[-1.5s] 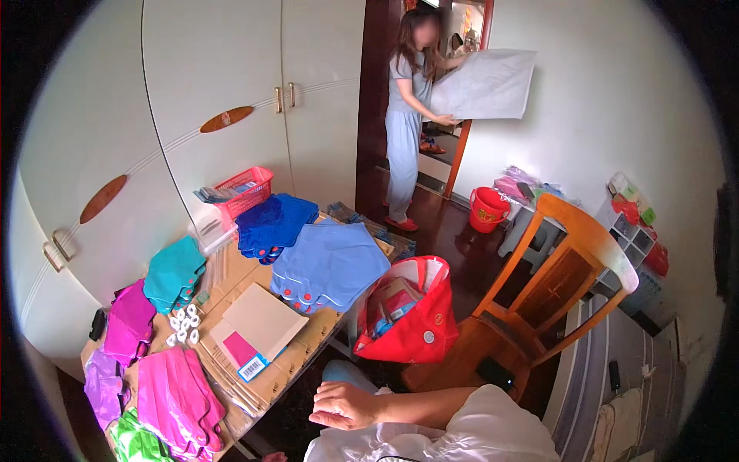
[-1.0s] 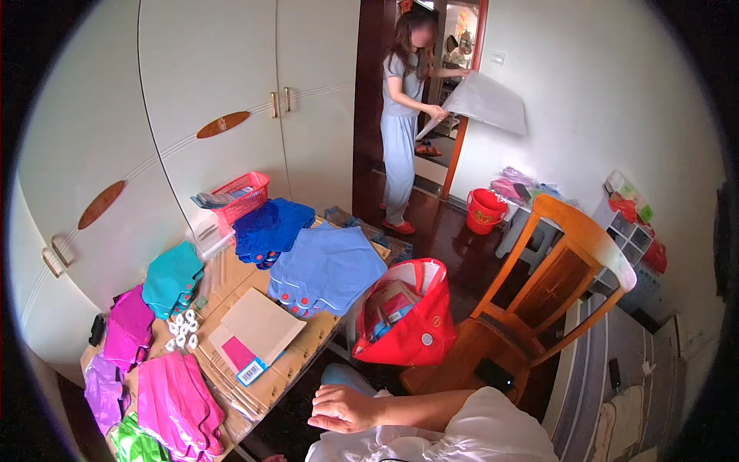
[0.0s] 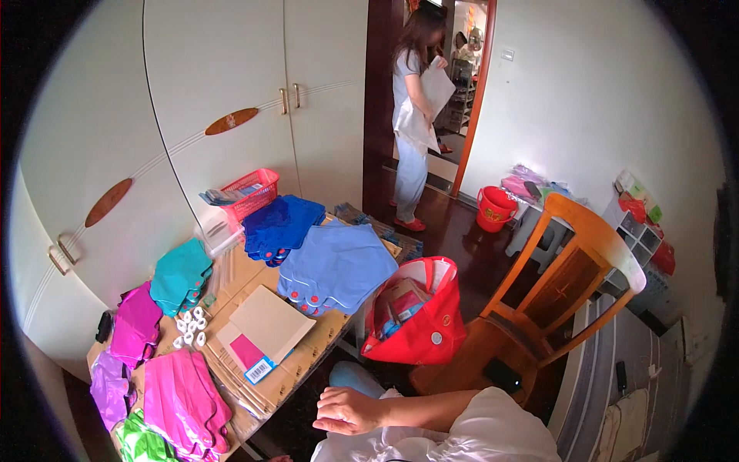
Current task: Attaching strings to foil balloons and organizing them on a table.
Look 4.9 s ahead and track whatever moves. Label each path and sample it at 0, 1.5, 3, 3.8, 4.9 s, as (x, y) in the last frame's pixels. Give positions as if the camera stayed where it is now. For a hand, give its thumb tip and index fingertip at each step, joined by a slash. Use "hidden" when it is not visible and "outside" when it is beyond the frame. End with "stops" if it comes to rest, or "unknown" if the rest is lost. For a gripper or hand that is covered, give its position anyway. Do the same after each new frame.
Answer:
left hand: (289, 459)/(289, 456) outside (265, 379)/(257, 366) (263, 366)/(251, 349) (266, 360)/(253, 340)
right hand: (316, 424)/(328, 422) (306, 422)/(312, 418) (302, 355)/(280, 344) (297, 353)/(280, 345) (292, 356)/(277, 347)

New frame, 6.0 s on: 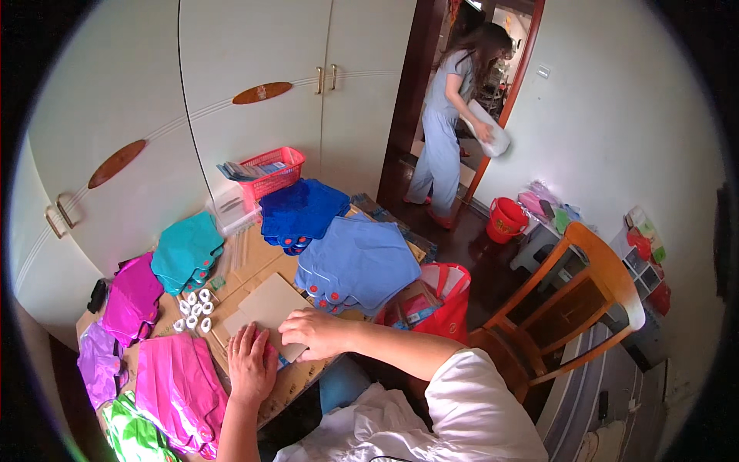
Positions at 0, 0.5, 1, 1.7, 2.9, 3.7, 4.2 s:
left hand: (274, 353)/(264, 332) (273, 348)/(268, 331) (263, 354)/(249, 329) (272, 360)/(254, 341) outside outside outside
right hand: (301, 358)/(289, 342) (306, 353)/(291, 341) (311, 346)/(293, 338) (310, 345)/(291, 335) (326, 398)/(324, 392) (393, 444)/(394, 445) (325, 437)/(326, 431)

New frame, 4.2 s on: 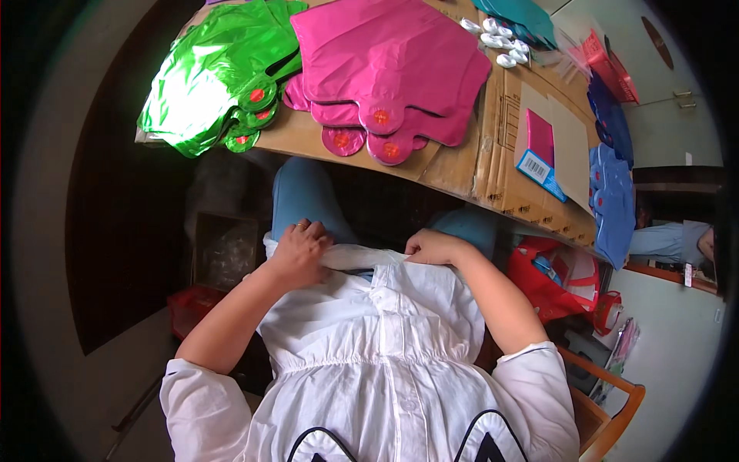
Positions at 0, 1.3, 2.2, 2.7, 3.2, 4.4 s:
single white string: hidden (369, 236) (355, 244) (279, 213) (206, 188) (316, 288)
left hand: (322, 259)/(325, 238) (286, 255)/(294, 242) (320, 252)/(318, 242) (177, 176)/(179, 183) (60, 134)/(63, 140) (262, 192)/(249, 192)
right hand: (406, 258)/(410, 254) (373, 233)/(375, 234) (399, 245)/(392, 249) (402, 265)/(398, 267) (408, 269)/(406, 270) (439, 276)/(413, 278)

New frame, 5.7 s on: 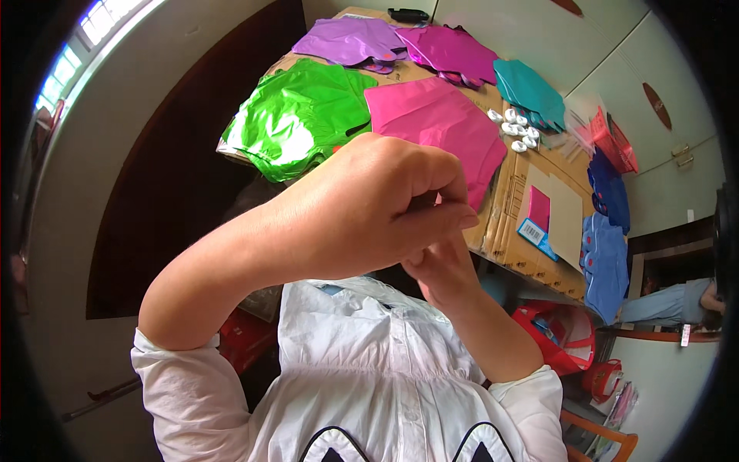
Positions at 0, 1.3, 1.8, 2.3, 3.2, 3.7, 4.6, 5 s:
single white string: hidden hidden hidden (633, 323) (521, 273) (508, 269) (584, 326) (486, 286)
left hand: (454, 217)/(440, 211) (328, 282)/(316, 258) (327, 281)/(315, 259) (513, 342)/(533, 303) (507, 265)/(505, 259) (504, 265)/(519, 254) (467, 301)/(526, 286) (484, 275)/(524, 260)

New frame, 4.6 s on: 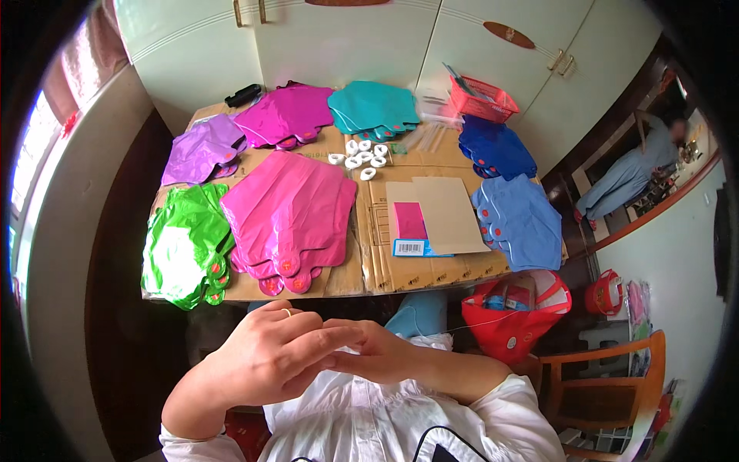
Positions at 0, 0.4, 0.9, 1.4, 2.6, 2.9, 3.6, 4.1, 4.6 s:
single white string: (468, 326) (336, 341) (336, 329) (311, 337) (505, 330) (534, 325) (359, 325) (352, 310) (365, 324)
left hand: (324, 359)/(357, 332) (318, 338)/(339, 314) (318, 330)/(345, 309) (308, 324)/(325, 295) (288, 369)/(253, 349) (288, 375)/(262, 351) (353, 335)/(355, 341) (343, 313)/(356, 305) (352, 334)/(367, 328)
right hand: (323, 357)/(305, 349) (332, 343)/(310, 330) (342, 365)/(314, 303) (326, 329)/(316, 346) unknown

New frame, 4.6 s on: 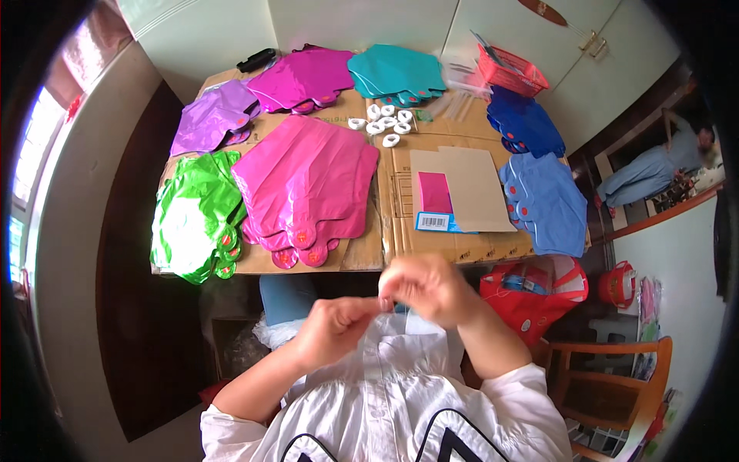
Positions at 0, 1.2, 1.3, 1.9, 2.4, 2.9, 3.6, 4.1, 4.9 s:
single white string: (385, 304) (352, 269) (383, 303) (333, 272) (358, 280) (360, 289) (127, 126) (376, 307) (370, 285)
left hand: (370, 313)/(387, 307) (348, 282)/(363, 267) (365, 315)/(384, 304) (331, 285)/(347, 274) (347, 293)/(362, 280) (347, 309)/(357, 300) unknown
right hand: (384, 290)/(387, 297) (371, 318)/(378, 320) (381, 287)/(385, 293) (364, 318)/(370, 319) (368, 325)/(372, 326) (363, 301)/(370, 304) (390, 324)/(386, 329) (433, 311)/(395, 258) (380, 295)/(386, 297)

